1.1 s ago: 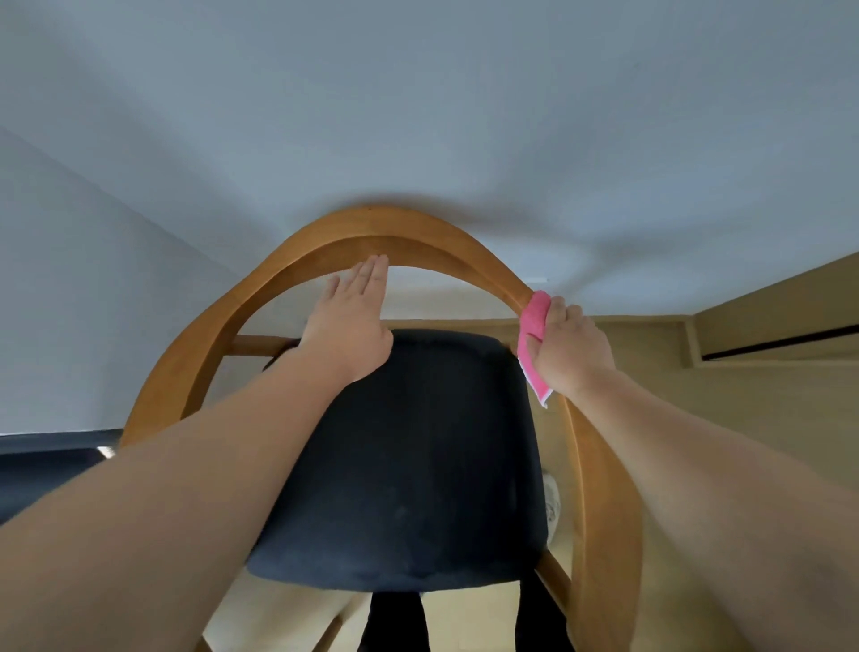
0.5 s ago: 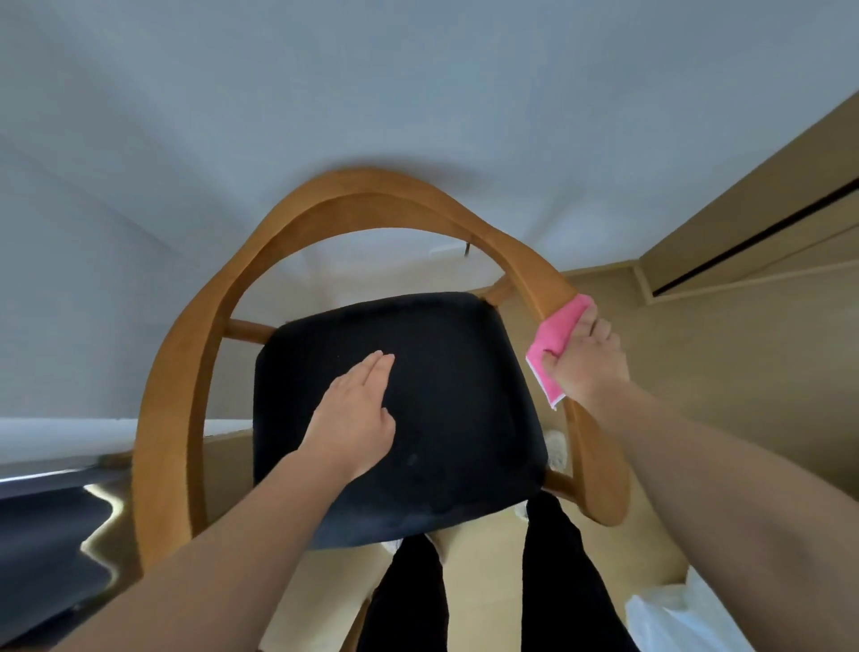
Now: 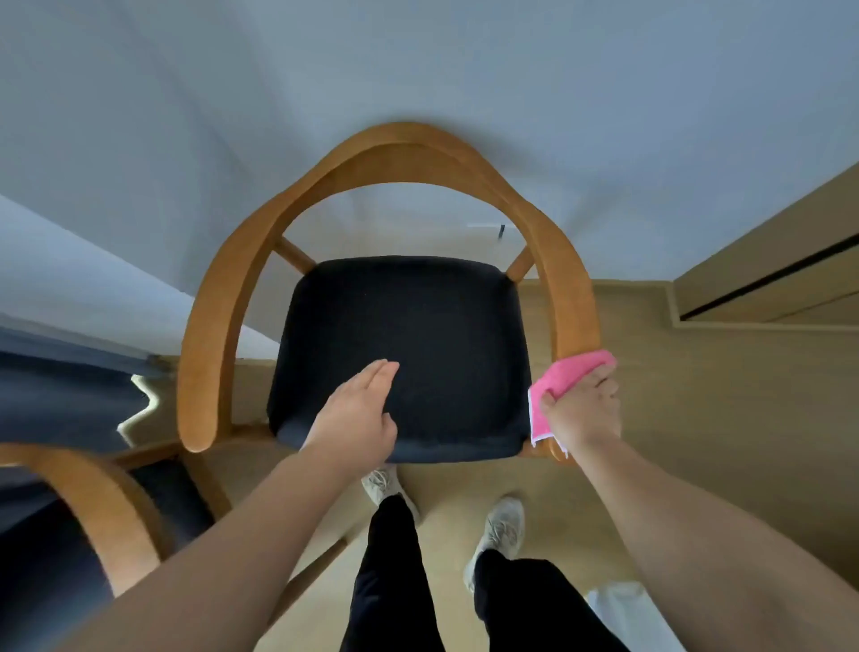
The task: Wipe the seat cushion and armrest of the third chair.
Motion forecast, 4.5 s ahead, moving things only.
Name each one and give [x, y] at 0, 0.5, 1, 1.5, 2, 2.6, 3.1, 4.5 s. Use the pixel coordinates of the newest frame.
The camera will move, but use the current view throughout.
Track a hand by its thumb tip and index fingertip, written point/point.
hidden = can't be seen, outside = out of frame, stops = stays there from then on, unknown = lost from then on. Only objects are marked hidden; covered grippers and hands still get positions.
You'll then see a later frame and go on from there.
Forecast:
pink cleaning cloth: [564, 386] [561, 457] [343, 529] [256, 466] [313, 370] [369, 197] [330, 172] [418, 168]
left hand: [386, 409]/[391, 355] [313, 506]/[321, 445] [315, 534]/[334, 478] [223, 476]/[207, 480] [283, 437]/[313, 373] [261, 303]/[260, 265] [272, 285]/[244, 241] [275, 291]/[246, 242]
right hand: [547, 394]/[617, 369] [566, 479]/[568, 484] [329, 536]/[341, 523] [301, 453]/[297, 476] [317, 386]/[311, 342] [373, 201]/[357, 185] [354, 200]/[333, 202] [429, 203]/[397, 190]

